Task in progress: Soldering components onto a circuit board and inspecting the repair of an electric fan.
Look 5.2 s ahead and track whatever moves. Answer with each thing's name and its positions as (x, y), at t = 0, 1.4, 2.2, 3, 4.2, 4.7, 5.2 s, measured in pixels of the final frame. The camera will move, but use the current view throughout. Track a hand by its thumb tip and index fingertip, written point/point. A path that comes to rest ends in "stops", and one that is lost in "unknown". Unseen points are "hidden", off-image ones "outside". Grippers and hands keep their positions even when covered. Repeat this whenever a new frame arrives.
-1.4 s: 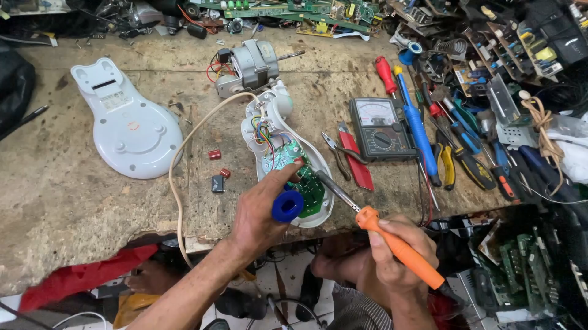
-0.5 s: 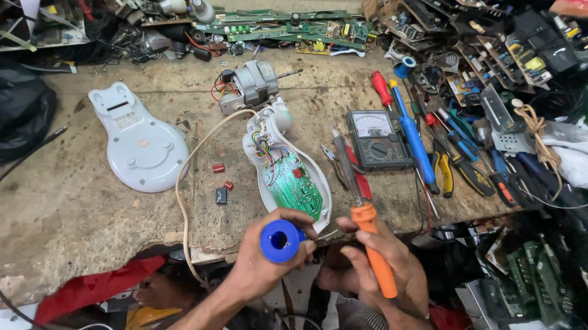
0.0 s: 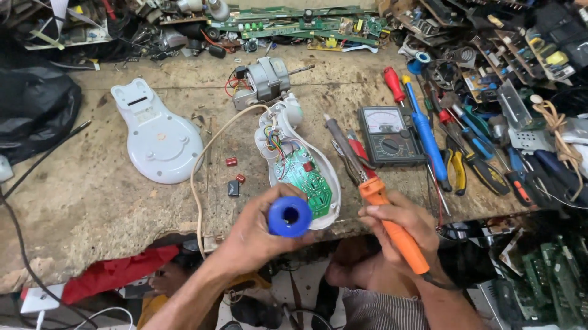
orange soldering iron: (377, 199) (373, 223) (365, 217) stops
blue solder spool: (289, 216) (246, 168) stops
left hand: (314, 240)/(303, 205) (277, 175)/(274, 169) stops
right hand: (365, 218)/(372, 211) (370, 231)/(376, 221) (363, 227)/(368, 216) stops

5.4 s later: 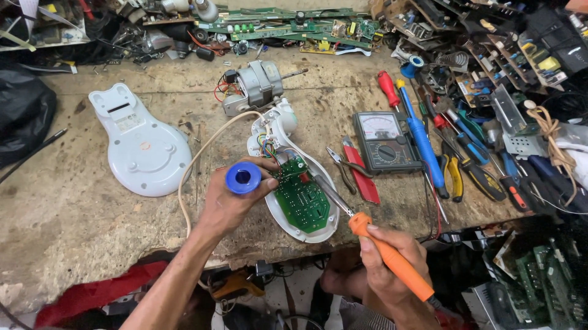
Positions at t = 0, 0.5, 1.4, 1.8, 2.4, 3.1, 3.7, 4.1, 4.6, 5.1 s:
orange soldering iron: (367, 232) (371, 235) (369, 233) (380, 242) (367, 234) (387, 253) (378, 246) stops
blue solder spool: (243, 178) (244, 177) (246, 177) (244, 176) (246, 178) (255, 187) (261, 191) stops
left hand: (275, 184)/(271, 183) (276, 182)/(273, 182) (278, 181)/(274, 181) (277, 182)/(273, 180) (278, 183)/(274, 182) (285, 193)/(280, 184) (289, 194)/(282, 191) stops
right hand: (366, 241)/(374, 231) (370, 245)/(380, 234) (367, 241)/(375, 231) (378, 249)/(384, 241) (364, 242)/(371, 232) (388, 258)/(395, 252) (376, 251)/(384, 246) stops

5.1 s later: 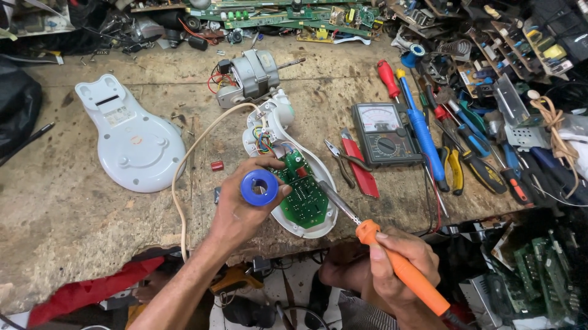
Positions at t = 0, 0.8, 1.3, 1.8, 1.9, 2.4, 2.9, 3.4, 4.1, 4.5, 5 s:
right hand: (376, 245)/(384, 240) (378, 248)/(387, 240) (377, 246)/(385, 239) (379, 248)/(386, 242) (377, 248)/(386, 240) (388, 251)/(395, 242) (378, 244)/(386, 236) (379, 244)/(385, 238) (362, 252)/(390, 243) (328, 249)/(375, 242) (327, 253)/(381, 245)

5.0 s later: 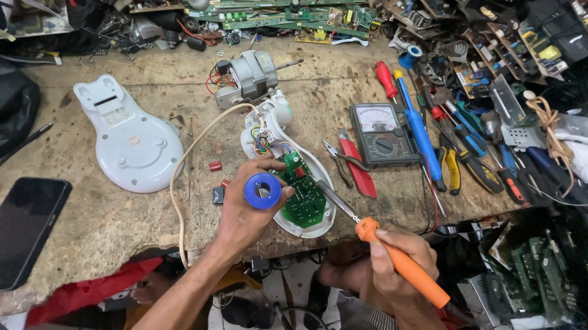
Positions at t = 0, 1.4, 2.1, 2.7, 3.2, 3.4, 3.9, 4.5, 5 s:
orange soldering iron: (378, 238) (369, 232) stops
blue solder spool: (263, 191) (254, 182) (257, 180) (256, 180) (256, 180) (256, 180) (258, 182) (262, 180) (262, 179)
left hand: (292, 192)/(283, 184) (284, 180)/(277, 166) (287, 179)/(278, 164) (286, 178)/(278, 164) (286, 178)/(278, 165) (285, 178)/(279, 173) (285, 181)/(280, 174) (289, 179)/(281, 172) (289, 178)/(282, 168)
right hand: (324, 254)/(377, 244) (370, 239)/(378, 228) (363, 237)/(374, 225) (362, 238)/(370, 228) stops

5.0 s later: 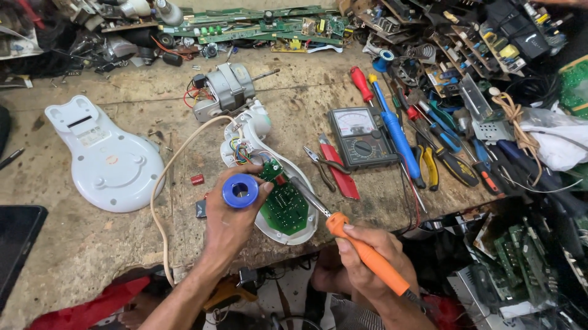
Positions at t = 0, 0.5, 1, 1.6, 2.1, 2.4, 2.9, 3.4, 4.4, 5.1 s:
orange soldering iron: (345, 232) (351, 233) (553, 105) (462, 55) (452, 57) stops
blue solder spool: (240, 191) (236, 190) (220, 191) (216, 191) (291, 230) (316, 239) (439, 149) (442, 146) stops
white fan housing: (266, 172) (266, 172) (266, 172) (266, 172) (266, 172) (266, 172) (266, 172) (267, 173) (273, 165) (271, 161)
green circuit board: (283, 198) (282, 198) (280, 197) (278, 197) (279, 190) (279, 190) (279, 190) (277, 196) (279, 186) (275, 184)
small cutting pliers: (322, 164) (322, 164) (322, 164) (322, 164) (322, 164) (322, 164) (322, 164) (322, 164) (336, 142) (337, 141)
left hand: (269, 187)/(261, 178) (266, 186)/(260, 179) (254, 183)/(249, 182) (249, 181)/(243, 179) (318, 228)/(285, 176) (331, 252)/(305, 187) (213, 168)/(205, 158) (236, 160)/(219, 141) (253, 122)/(246, 106) (239, 125)/(229, 113)
right hand: (342, 244)/(347, 230) (349, 244)/(355, 231) (567, 95)/(566, 105) (459, 48)/(461, 54) (334, 260)/(336, 187) (318, 261)/(315, 227) (430, 147)/(446, 135) (331, 168)/(327, 147) (336, 173)/(328, 159) (333, 175)/(329, 161)

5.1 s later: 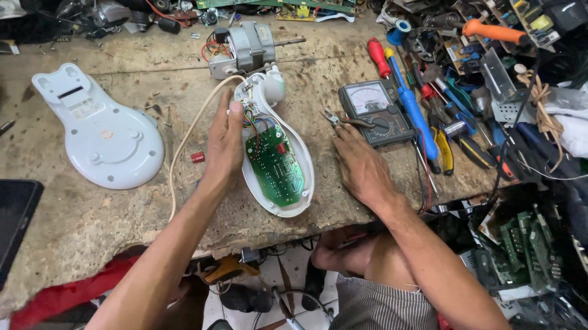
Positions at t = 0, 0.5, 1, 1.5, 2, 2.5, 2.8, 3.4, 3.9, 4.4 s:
white fan housing: (272, 142) (268, 143) (270, 145) (277, 143) (281, 143) (287, 141) (289, 141) (283, 139) stops
green circuit board: (276, 166) (273, 168) (277, 169) (286, 166) (287, 166) (295, 165) (296, 165) (289, 163) (298, 169) (299, 169)
beige power cord: (172, 168) (172, 172) (173, 164) (181, 140) (185, 153) (204, 169) (230, 169) (232, 168) stops
smaller red capacitor: (209, 177) (209, 177) (206, 178) (201, 170) (196, 162) stops
left hand: (237, 102)/(227, 88) (189, 170)/(189, 157) (206, 186)/(190, 176) (209, 162)/(201, 152) (190, 152)/(190, 144) (210, 170)/(213, 145) (250, 184)/(236, 159) (250, 169)/(250, 154) (304, 152)/(298, 140) (300, 152)/(293, 144)
right hand: (338, 158)/(334, 143) (337, 156)/(329, 145) (311, 184)/(304, 161) (320, 181)/(313, 158) (321, 180)/(313, 159) (328, 181)/(320, 158) (330, 179)/(318, 156) (322, 179)/(311, 156) stops

